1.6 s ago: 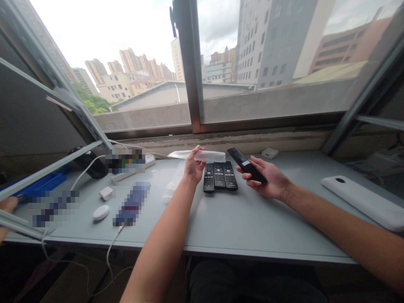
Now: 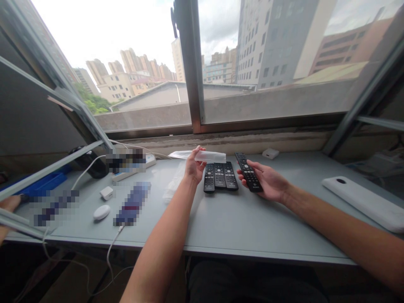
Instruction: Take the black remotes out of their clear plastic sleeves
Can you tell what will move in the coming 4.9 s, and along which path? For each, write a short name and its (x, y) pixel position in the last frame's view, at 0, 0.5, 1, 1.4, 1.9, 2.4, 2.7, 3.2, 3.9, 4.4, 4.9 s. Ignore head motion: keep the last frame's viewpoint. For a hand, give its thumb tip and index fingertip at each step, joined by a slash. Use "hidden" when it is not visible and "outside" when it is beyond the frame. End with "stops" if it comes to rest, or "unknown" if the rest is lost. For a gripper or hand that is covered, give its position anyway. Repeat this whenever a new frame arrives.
black remote control: (248, 172) (250, 170) (247, 167) (248, 167) (248, 167) (244, 166) (243, 161) (246, 165) (240, 170) (241, 177) (243, 179)
left hand: (200, 146)/(200, 148) (200, 146)/(200, 148) (200, 146)/(200, 148) (200, 147)/(200, 148) (199, 147)/(200, 148) (199, 147)/(201, 149) (199, 147)/(201, 149) (199, 147)/(200, 148) (196, 147)/(196, 149) (206, 147)/(206, 149) (225, 157)/(225, 153)
right hand: (246, 163)/(239, 165) (247, 160)/(240, 165) (247, 161)/(240, 165) (248, 161)/(238, 164) (249, 161)/(239, 163) (247, 164)/(239, 164) (243, 163)/(238, 160) (237, 173)/(237, 160) (241, 165)/(238, 174) (237, 172)/(235, 180) (237, 172)/(234, 178)

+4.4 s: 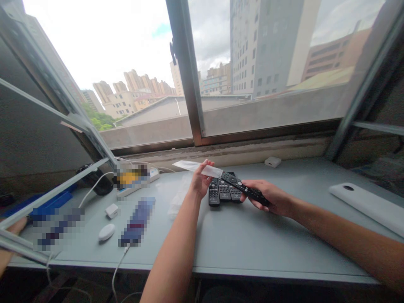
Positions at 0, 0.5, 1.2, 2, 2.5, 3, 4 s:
black remote control: (245, 189) (248, 190) (246, 185) (246, 186) (247, 186) (242, 184) (235, 172)
clear plastic sleeve: (199, 168) (205, 165) (212, 163) (218, 171) (223, 174) (231, 178) (227, 170)
left hand: (208, 160)/(208, 161) (227, 169)/(227, 164) (235, 175)/(234, 167) (236, 179)/(236, 170) (237, 179)/(236, 171) (238, 181)/(238, 170) (238, 175)/(235, 165)
right hand: (241, 183)/(239, 191) (241, 184)/(239, 190) (245, 178)/(241, 184) (245, 174)/(244, 185) (246, 175)/(245, 185) (248, 172)/(249, 188) (257, 166)/(244, 166)

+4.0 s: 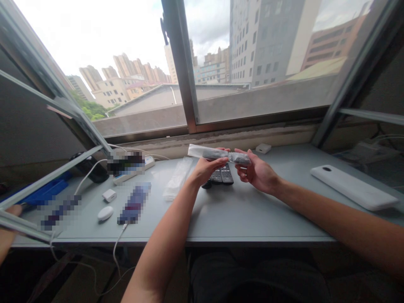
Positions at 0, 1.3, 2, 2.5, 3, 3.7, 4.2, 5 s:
black remote control: (226, 157) (220, 154) (219, 159) (210, 155) (212, 156) (208, 153) (197, 142) (200, 166)
clear plastic sleeve: (219, 155) (216, 153) (221, 160) (213, 156) (213, 156) (208, 152) (199, 143) (200, 169)
left hand: (229, 159)/(226, 150) (213, 146)/(215, 149) (217, 146)/(225, 154) (209, 148)/(208, 151) (219, 149)/(218, 152) (217, 155)/(215, 144) (208, 146)/(205, 147) (204, 154)/(202, 157)
right hand: (246, 151)/(235, 151) (237, 162)/(231, 159) (232, 168)/(236, 171) (248, 147)/(240, 162) (229, 167)/(232, 173) (232, 164)/(232, 168) stops

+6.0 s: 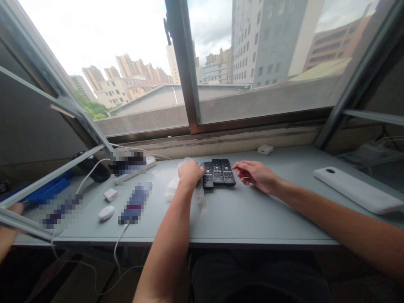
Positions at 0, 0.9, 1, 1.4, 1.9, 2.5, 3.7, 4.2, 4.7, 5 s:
clear plastic sleeve: hidden (184, 163) (185, 162) (189, 144) (191, 147) (215, 156) (205, 152) (209, 152) (216, 155) (217, 157)
left hand: (201, 167)/(196, 169) (202, 162)/(192, 170) (201, 161)/(191, 167) (191, 155)/(191, 139) (191, 143)/(193, 142) (218, 150)/(217, 151) (214, 148)/(215, 151) (222, 153)/(224, 153) (233, 164)/(234, 157) (211, 143)/(218, 147)
right hand: (234, 164)/(234, 169) (235, 164)/(234, 169) (234, 164)/(234, 169) (235, 164)/(234, 169) (234, 164)/(234, 170) (231, 171)/(229, 167) (233, 171)/(224, 162) (231, 177)/(222, 162) (229, 185)/(220, 165) (229, 184)/(222, 158)

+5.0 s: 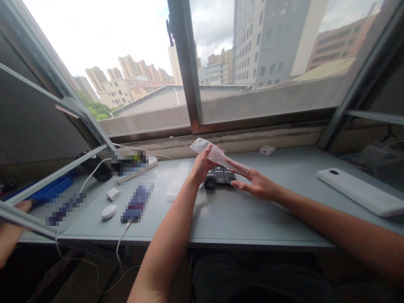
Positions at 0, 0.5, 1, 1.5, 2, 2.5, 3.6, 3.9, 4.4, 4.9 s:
clear plastic sleeve: (219, 157) (215, 163) (213, 163) (210, 162) (210, 156) (203, 155) (200, 160) stops
black remote control: (230, 176) (230, 176) (230, 176) (230, 176) (230, 176) (230, 176) (234, 171) (235, 168) stops
left hand: (213, 144)/(220, 147) (193, 146)/(200, 144) (188, 149)/(194, 145) (184, 149)/(191, 147) (210, 147)/(211, 147) (201, 145)/(201, 145) (193, 147)/(196, 149) (194, 146)/(198, 147) (191, 147)/(200, 149) (192, 146)/(201, 150)
right hand: (231, 185)/(224, 159) (231, 189)/(220, 165) (232, 189)/(221, 165) (233, 183)/(221, 165) (239, 168)/(226, 158) (234, 173)/(226, 163) (234, 178)/(231, 177) (235, 176)/(231, 173) (239, 173)/(232, 163) (241, 166)/(240, 154)

